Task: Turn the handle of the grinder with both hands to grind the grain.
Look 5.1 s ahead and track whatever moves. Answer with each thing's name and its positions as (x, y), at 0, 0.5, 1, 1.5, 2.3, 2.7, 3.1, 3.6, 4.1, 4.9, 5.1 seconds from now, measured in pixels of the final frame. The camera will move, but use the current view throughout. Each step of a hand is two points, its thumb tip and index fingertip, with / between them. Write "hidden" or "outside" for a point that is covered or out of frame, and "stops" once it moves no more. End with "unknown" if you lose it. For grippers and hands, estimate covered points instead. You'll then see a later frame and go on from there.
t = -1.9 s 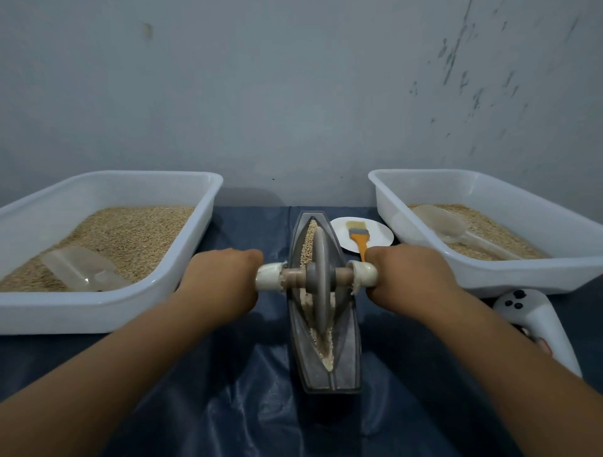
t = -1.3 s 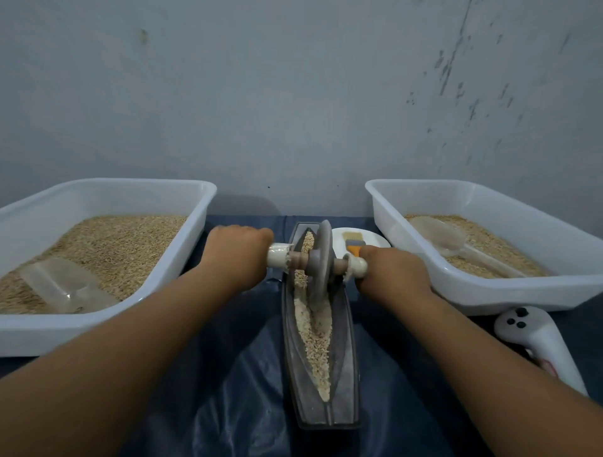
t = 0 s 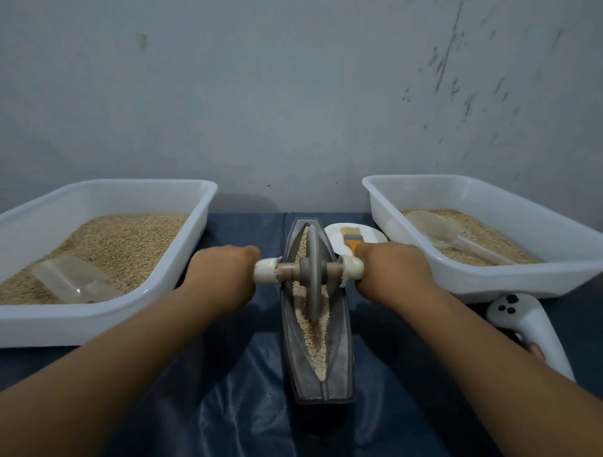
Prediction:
metal grinding wheel with axle handles: (313, 272) (311, 275) (320, 292) (308, 251) (319, 301) (310, 239) (321, 278) (310, 254) (314, 274) (314, 240) (320, 259)
left hand: (249, 277)/(252, 270) (246, 283)/(246, 275) (242, 290)/(242, 284) (253, 261)/(255, 253) (235, 312)/(238, 299) (255, 248)/(258, 240) (251, 287)/(260, 274) (257, 265)/(259, 256) (255, 273)/(255, 269) (262, 243)/(264, 235) (266, 261)/(266, 252)
right hand: (362, 275)/(359, 265) (363, 277)/(361, 270) (370, 300)/(376, 293) (358, 257)/(358, 249) (381, 317)/(381, 306) (357, 245)/(357, 240) (365, 303)/(366, 291) (359, 262)/(355, 254) (359, 276)/(359, 267) (348, 247)/(352, 241) (353, 269)/(351, 258)

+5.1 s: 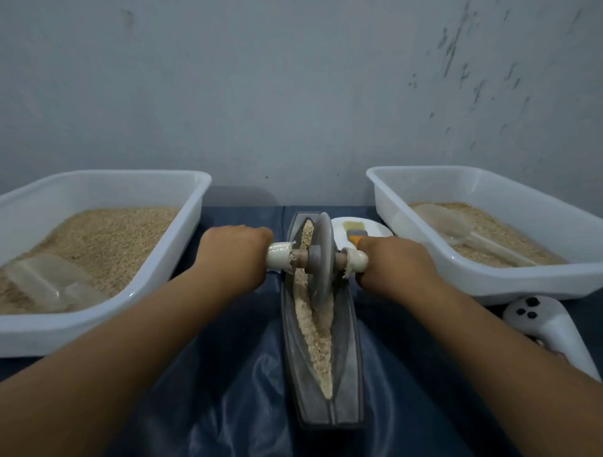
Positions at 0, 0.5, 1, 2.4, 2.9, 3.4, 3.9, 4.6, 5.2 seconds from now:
metal grinding wheel with axle handles: (322, 259) (317, 277) (315, 250) (318, 300) (318, 256) (325, 310) (316, 254) (324, 295) (320, 274)
left hand: (264, 262)/(264, 251) (250, 286)/(251, 278) (260, 262)/(261, 250) (248, 314)/(248, 304) (265, 269)/(268, 254) (246, 313)/(246, 304) (266, 266)/(268, 252) (254, 296)/(256, 287) (262, 283)/(267, 270)
right hand: (358, 269)/(356, 257) (371, 283)/(372, 276) (359, 255)/(361, 251) (375, 305)/(372, 301) (360, 273)/(351, 262) (383, 319)/(380, 312) (359, 271)/(350, 257) (370, 307)/(370, 299) (361, 289)/(357, 275)

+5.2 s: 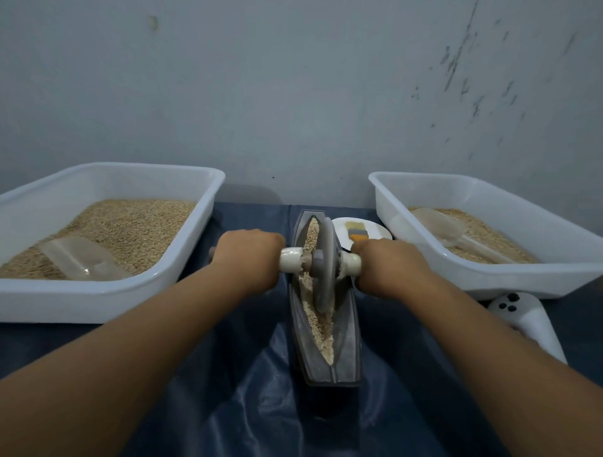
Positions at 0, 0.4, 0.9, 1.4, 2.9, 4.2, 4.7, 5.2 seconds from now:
metal grinding wheel with axle handles: (324, 263) (329, 286) (324, 259) (323, 274) (319, 231) (319, 236) (323, 281) (320, 249)
left hand: (271, 269)/(277, 257) (264, 283)/(267, 274) (272, 261)/(277, 251) (266, 276)/(267, 265) (269, 239)/(273, 228) (274, 239)/(277, 228) (260, 283)/(258, 275) (264, 253)/(266, 244)
right hand: (360, 279)/(357, 266) (371, 295)/(374, 288) (355, 271)/(351, 259) (362, 280)/(357, 269) (352, 238)/(348, 232) (352, 246)/(349, 237) (368, 289)/(370, 279) (369, 262)/(365, 249)

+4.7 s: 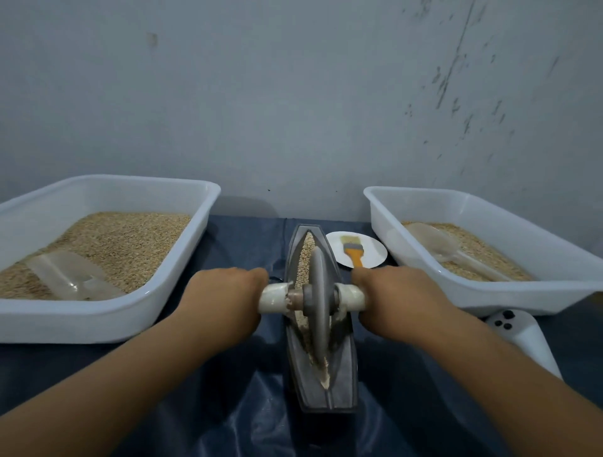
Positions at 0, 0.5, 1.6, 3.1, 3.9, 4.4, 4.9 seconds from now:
metal grinding wheel with axle handles: (318, 299) (315, 265) (314, 260) (319, 300) (321, 283) (314, 277) (319, 299)
left hand: (254, 301)/(253, 293) (259, 269)/(261, 260) (261, 266)/(260, 257) (249, 303)/(254, 294) (260, 282)/(266, 272) (253, 282)/(255, 273) (250, 300)/(250, 292)
right hand: (364, 306)/(366, 297) (365, 278)/(361, 265) (362, 272)/(359, 262) (377, 313)/(380, 304) (371, 303)/(374, 296) (367, 287)/(364, 279) (378, 313)/(380, 305)

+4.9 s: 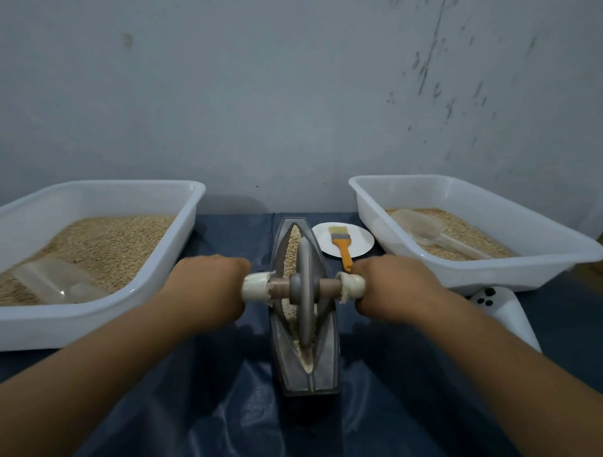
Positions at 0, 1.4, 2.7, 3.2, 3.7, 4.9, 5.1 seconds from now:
metal grinding wheel with axle handles: (304, 288) (303, 261) (299, 281) (302, 266) (306, 302) (300, 258) (303, 263)
left hand: (236, 294)/(236, 286) (245, 270)/(248, 259) (236, 295)/(237, 285) (243, 275)/(245, 265) (231, 304)/(230, 293) (248, 265)/(249, 256) (249, 267)/(250, 258)
right hand: (363, 299)/(364, 291) (350, 270)/(344, 260) (352, 278)/(353, 274) (346, 275)/(343, 265) (359, 309)/(365, 298) (339, 263)/(333, 250) (342, 270)/(340, 260)

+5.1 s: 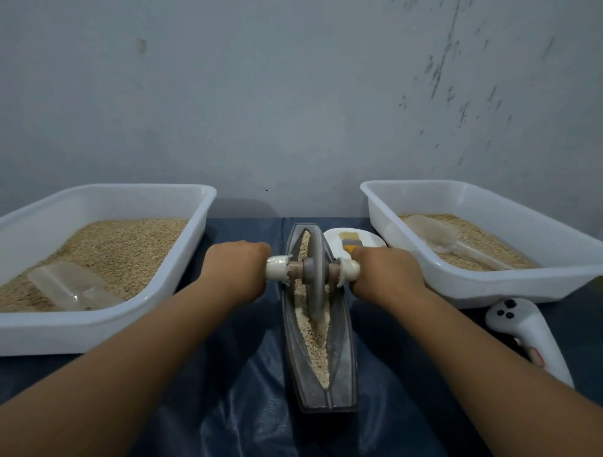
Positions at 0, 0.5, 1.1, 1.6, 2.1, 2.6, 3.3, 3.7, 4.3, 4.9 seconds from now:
metal grinding wheel with axle handles: (316, 270) (321, 297) (316, 266) (317, 294) (313, 262) (317, 300) (313, 269) (316, 298) (312, 276) (318, 301)
left hand: (260, 273)/(262, 264) (250, 295)/(252, 287) (257, 270)/(263, 260) (246, 297)/(248, 290) (262, 270)/(260, 259) (246, 309)/(249, 298) (257, 280)/(261, 267) (250, 306)/(254, 295) (255, 282)/(258, 272) (249, 303)/(248, 296)
right hand: (356, 278)/(354, 267) (369, 309)/(374, 301) (357, 277)/(352, 266) (370, 302)/(374, 297) (351, 271)/(350, 259) (371, 313)/(376, 304) (358, 278)/(356, 269) (369, 311)/(371, 302) (357, 282)/(358, 276) (366, 313)/(369, 303)

